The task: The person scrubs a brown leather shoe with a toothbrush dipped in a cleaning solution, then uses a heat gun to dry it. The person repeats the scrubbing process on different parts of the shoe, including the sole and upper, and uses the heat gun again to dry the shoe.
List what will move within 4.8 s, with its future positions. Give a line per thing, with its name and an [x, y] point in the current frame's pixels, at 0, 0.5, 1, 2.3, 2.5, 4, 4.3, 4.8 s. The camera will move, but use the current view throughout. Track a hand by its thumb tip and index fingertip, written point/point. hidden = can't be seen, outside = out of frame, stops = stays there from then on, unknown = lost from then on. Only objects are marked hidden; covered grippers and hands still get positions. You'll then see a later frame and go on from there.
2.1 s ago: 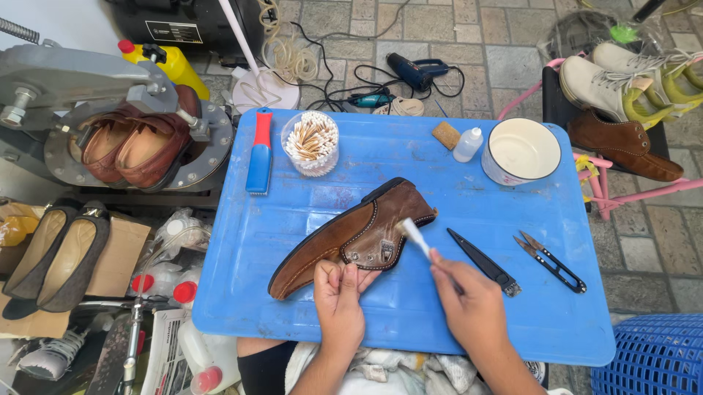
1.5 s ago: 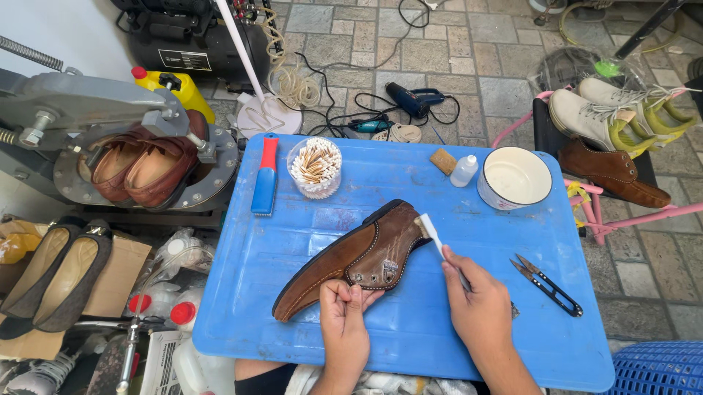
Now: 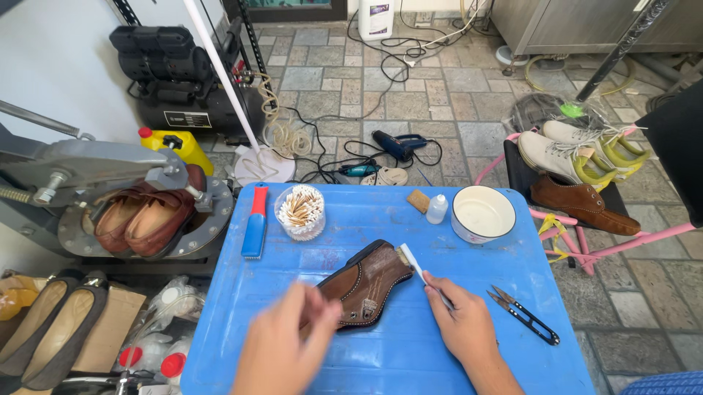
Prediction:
brown leather shoe: [351, 291] [346, 296] [367, 294] [325, 294] [332, 296] [336, 304] stops
white toothbrush: [422, 274] [454, 264] [463, 261] [510, 233] [511, 228] [467, 269] [432, 278] [431, 269]
left hand: [336, 312]/[315, 311] [378, 245]/[385, 240] [368, 239]/[370, 221] [289, 345]/[246, 323] [298, 349]/[253, 317] [322, 351]/[301, 305] [330, 351]/[290, 299] [328, 353]/[292, 303]
right hand: [428, 292]/[427, 277] [455, 284]/[462, 266] [461, 284]/[468, 267] [514, 235]/[517, 230] [516, 240]/[523, 234] [480, 288]/[474, 273] [442, 294]/[441, 281] [441, 283]/[440, 272]

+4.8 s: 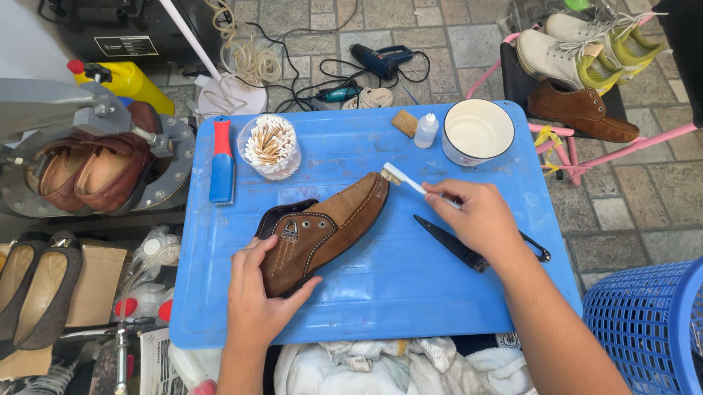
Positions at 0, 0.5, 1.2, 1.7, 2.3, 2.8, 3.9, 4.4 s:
white toothbrush: [418, 188] [414, 194] [410, 197] [401, 218] [500, 153] [490, 137] [384, 233] [395, 208]
left hand: [316, 281]/[271, 237] [316, 280]/[266, 238] [322, 277]/[271, 236] [323, 275]/[275, 237] [329, 280]/[288, 248] [291, 264]/[274, 242] [296, 226]/[293, 231] [294, 228]/[294, 238]
right hand: [429, 201]/[428, 191] [425, 209]/[422, 196] [423, 211]/[423, 200] [412, 236]/[412, 225] [507, 170]/[511, 158] [500, 154]/[505, 139] [399, 249]/[395, 234] [405, 225]/[404, 210]

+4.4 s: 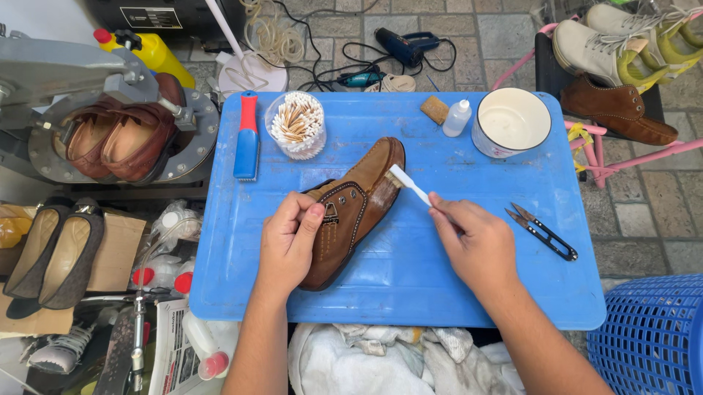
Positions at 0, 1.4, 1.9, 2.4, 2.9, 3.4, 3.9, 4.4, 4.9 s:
white toothbrush: [423, 195] [392, 244] [408, 218] [549, 135] [545, 131] [395, 216] [362, 250] [386, 217] [369, 233]
left hand: [319, 208]/[318, 219] [310, 205]/[313, 214] [306, 201]/[311, 212] [314, 215]/[306, 201] [323, 228]/[309, 198] [322, 221]/[304, 195] stops
right hand: [432, 213]/[432, 197] [407, 267]/[404, 249] [420, 241]/[421, 225] [557, 154]/[561, 142] [552, 150]/[561, 134] [406, 240]/[405, 227] [378, 265]/[379, 256] [393, 244]/[393, 231] [379, 253]/[375, 236]

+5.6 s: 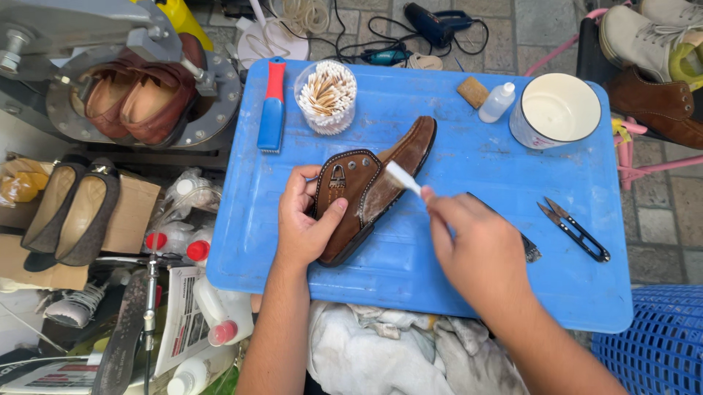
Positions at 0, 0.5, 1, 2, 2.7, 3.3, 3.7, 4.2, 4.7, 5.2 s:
brown leather shoe: [367, 191] [366, 190] [363, 190] [370, 190] [376, 192] [391, 194] [393, 191] [394, 191] [384, 189] [387, 192]
white toothbrush: [418, 190] [394, 203] [368, 240] [405, 221] [430, 218] [448, 221] [455, 221] [458, 220] [430, 230] [428, 233]
left hand: [342, 200]/[328, 175] [342, 198]/[328, 173] [337, 196]/[323, 171] [362, 215]/[336, 170] [371, 220]/[343, 182] [396, 226]/[372, 189] [399, 226]/[373, 193] [400, 224]/[372, 190] [389, 226]/[364, 190] [386, 242]/[366, 189]
right hand: [426, 220]/[423, 210] [410, 230]/[404, 220] [379, 256]/[379, 247] [405, 237]/[407, 225] [398, 244]/[412, 237] [407, 246]/[426, 233] [413, 247]/[437, 233] [416, 247]/[440, 234] [392, 262]/[417, 244] [394, 262]/[416, 250]

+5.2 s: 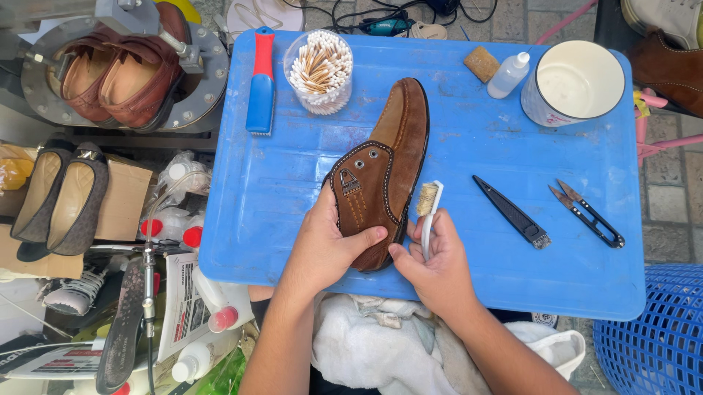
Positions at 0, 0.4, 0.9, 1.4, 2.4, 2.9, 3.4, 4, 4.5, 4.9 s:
brown leather shoe: [384, 176] [387, 192] [377, 194] [396, 190] stops
white toothbrush: [429, 219] [469, 182] [459, 157] [475, 162] [468, 184] [470, 183] [463, 180] [474, 167] [480, 149] [478, 151]
left hand: [384, 231]/[361, 173] [389, 253]/[363, 189] [385, 209]/[336, 169] [413, 196]/[404, 186] stops
right hand: [393, 250]/[416, 238] [416, 214]/[443, 194] [407, 196]/[439, 173] [426, 196]/[453, 168] [419, 222]/[449, 191] [425, 222]/[451, 191] [423, 218]/[452, 188] [433, 200]/[458, 175] [433, 186]/[463, 159] [434, 185]/[459, 161]

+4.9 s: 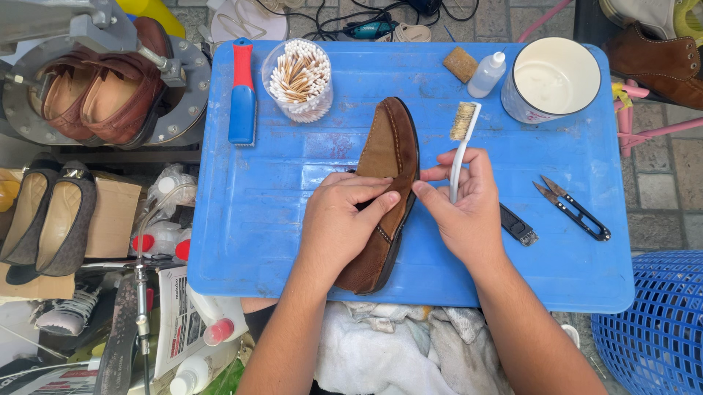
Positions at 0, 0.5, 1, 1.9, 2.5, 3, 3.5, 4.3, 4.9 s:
brown leather shoe: [384, 192] [382, 202] [389, 202] [397, 218] [397, 218] [393, 222] [394, 215] [394, 205] [360, 178]
white toothbrush: [461, 149] [445, 154] [476, 155] [469, 165] [464, 163] [462, 164] [461, 165] [464, 165] [478, 166]
left hand: [396, 195]/[391, 183] [384, 210]/[386, 190] [369, 207]/[371, 175] [387, 209]/[392, 172] [382, 209]/[382, 189] [378, 206]/[382, 194] [386, 200]/[383, 172] [406, 188]/[389, 128] [318, 155]/[341, 111]
right hand: [419, 185]/[443, 160] [410, 198]/[440, 145] [443, 181]/[448, 144] [417, 198]/[421, 181] [418, 192]/[422, 184] [416, 194]/[419, 183] [417, 193]/[419, 183] [424, 192]/[427, 174] [435, 185]/[446, 192]

